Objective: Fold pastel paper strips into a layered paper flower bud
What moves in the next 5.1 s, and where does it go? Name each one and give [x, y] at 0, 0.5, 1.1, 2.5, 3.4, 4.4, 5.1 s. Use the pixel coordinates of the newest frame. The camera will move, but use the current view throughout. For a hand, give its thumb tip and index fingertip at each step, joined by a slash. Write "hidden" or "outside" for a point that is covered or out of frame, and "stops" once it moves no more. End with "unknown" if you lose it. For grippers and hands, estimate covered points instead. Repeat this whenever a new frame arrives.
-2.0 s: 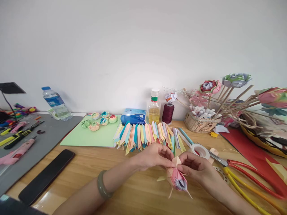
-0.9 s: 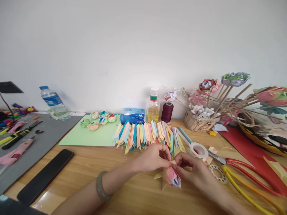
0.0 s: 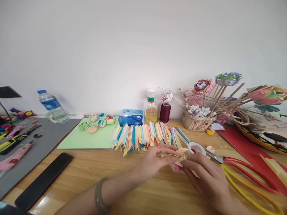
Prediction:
pink layered paper flower bud: [178, 161] [174, 153] [171, 154] [171, 154] [172, 168] [176, 173] [174, 175]
left hand: [178, 158]/[180, 155] [174, 156]/[176, 154] [169, 149]/[171, 150] [168, 148]/[166, 150] [175, 160]/[172, 154] [176, 164]/[169, 159] [176, 165]/[172, 160]
right hand: [186, 165]/[180, 165] [174, 156]/[172, 162] [170, 160]/[174, 170] [176, 159]/[174, 155] [174, 155]/[173, 152] [173, 161]/[178, 163] [172, 162]/[175, 164]

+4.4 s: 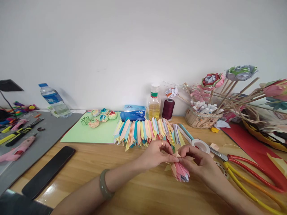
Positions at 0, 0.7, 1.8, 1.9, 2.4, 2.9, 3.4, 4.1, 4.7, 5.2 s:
pink layered paper flower bud: [180, 170] [178, 171] [177, 173] [177, 173] [174, 171] [173, 172] [175, 166] [174, 155] [172, 155] [176, 150]
left hand: [181, 161]/[172, 156] [181, 161]/[176, 157] [179, 163]/[172, 159] [180, 164]/[172, 159] [172, 165]/[172, 160] [173, 165]/[171, 161] [172, 160]/[177, 150] [177, 159]/[183, 143] [179, 161]/[178, 148] [182, 164]/[172, 144]
right hand: [177, 157]/[182, 160] [177, 158]/[179, 160] [175, 163]/[177, 163] [176, 163]/[177, 163] [175, 162]/[177, 162] [172, 164]/[176, 162] [176, 158]/[178, 164] [175, 155]/[179, 164] [176, 157]/[180, 166] [185, 148]/[181, 141]

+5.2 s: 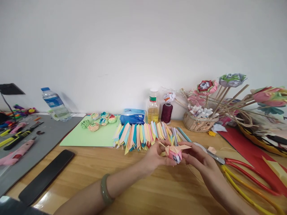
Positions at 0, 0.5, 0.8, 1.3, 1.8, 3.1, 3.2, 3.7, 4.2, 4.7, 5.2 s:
pink layered paper flower bud: [174, 153] [172, 161] [175, 171] [173, 168] [172, 164] [174, 172] [173, 173] stops
left hand: [180, 167]/[170, 147] [172, 147]/[170, 148] [176, 161]/[179, 149] [174, 159]/[176, 155] [171, 155]/[173, 152] [173, 159]/[171, 158] [173, 163]/[172, 160] [176, 165]/[172, 159] [174, 167]/[171, 160] [174, 163]/[170, 162] [170, 163]/[171, 162]
right hand: [182, 151]/[179, 144] [179, 156]/[176, 156] [176, 159]/[172, 157] [177, 157]/[171, 155] [176, 157]/[172, 153] [170, 161]/[172, 161] [171, 161]/[172, 161] [171, 161]/[173, 161] [171, 162]/[173, 164] [172, 162]/[173, 167] [175, 165]/[174, 165]

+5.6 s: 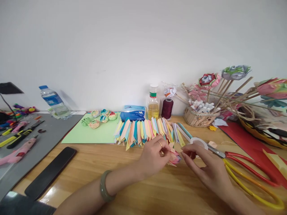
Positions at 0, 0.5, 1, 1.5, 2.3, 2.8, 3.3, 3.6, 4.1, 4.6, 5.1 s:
pink layered paper flower bud: [174, 157] [176, 153] [174, 150] [173, 148] [178, 162] [179, 168] [175, 165] [176, 164] [176, 166] [174, 164] [174, 168]
left hand: [168, 150]/[169, 154] [175, 163]/[180, 163] [173, 146]/[173, 148] [170, 143]/[169, 145] [178, 155]/[173, 151] [178, 158]/[178, 155] [175, 154]/[176, 153] [175, 154]/[175, 152] [180, 158]/[173, 153] [175, 156]/[173, 155] [174, 160]/[172, 156]
right hand: [184, 154]/[182, 156] [177, 153]/[179, 159] [177, 153]/[182, 159] [177, 152]/[182, 160] [178, 150]/[175, 149] [175, 151]/[173, 152] [178, 152]/[176, 154] [177, 152]/[177, 157] [177, 153]/[176, 156] [174, 154]/[174, 157] [174, 158]/[173, 160]

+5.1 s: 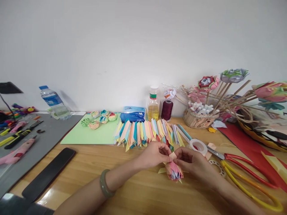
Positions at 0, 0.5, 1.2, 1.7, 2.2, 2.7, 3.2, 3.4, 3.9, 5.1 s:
pink layered paper flower bud: [174, 169] [175, 168] [174, 167] [169, 149] [173, 154] [170, 152] [170, 153] [170, 153] [174, 161] [175, 169]
left hand: [173, 161]/[172, 157] [174, 160]/[172, 156] [171, 159]/[171, 155] [177, 163]/[178, 138] [182, 164]/[181, 147] [168, 142]/[173, 146] [167, 141]/[171, 147] [167, 141]/[171, 147] [172, 145]/[173, 151] [176, 159]/[174, 157]
right hand: [173, 159]/[172, 161] [174, 156]/[178, 163] [177, 159]/[177, 163] [186, 151]/[181, 150] [176, 152]/[176, 156] [172, 154]/[175, 163] [173, 157]/[177, 165] [173, 157]/[178, 166] [181, 151]/[177, 147] [174, 155]/[178, 162]

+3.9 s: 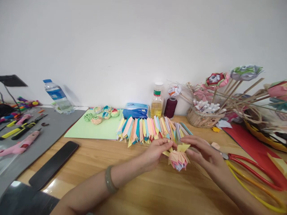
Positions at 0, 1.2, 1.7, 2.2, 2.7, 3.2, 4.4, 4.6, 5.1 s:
pink layered paper flower bud: [178, 159] [179, 167] [176, 167] [180, 173] [175, 174] [173, 171] [175, 152] [174, 146] [174, 149]
left hand: [176, 143]/[176, 149] [180, 157]/[177, 155] [179, 156]/[175, 153] [180, 161]/[177, 158] [179, 165]/[175, 160] [179, 162]/[173, 157] [182, 167]/[183, 140] [176, 155]/[177, 132] [180, 156]/[182, 134]
right hand: [186, 150]/[181, 145] [178, 152]/[181, 159] [177, 157]/[181, 158] [179, 159]/[180, 161] [176, 162]/[181, 163] [174, 159]/[179, 162] [187, 156]/[182, 155] [184, 149]/[183, 154] [180, 151]/[183, 161]

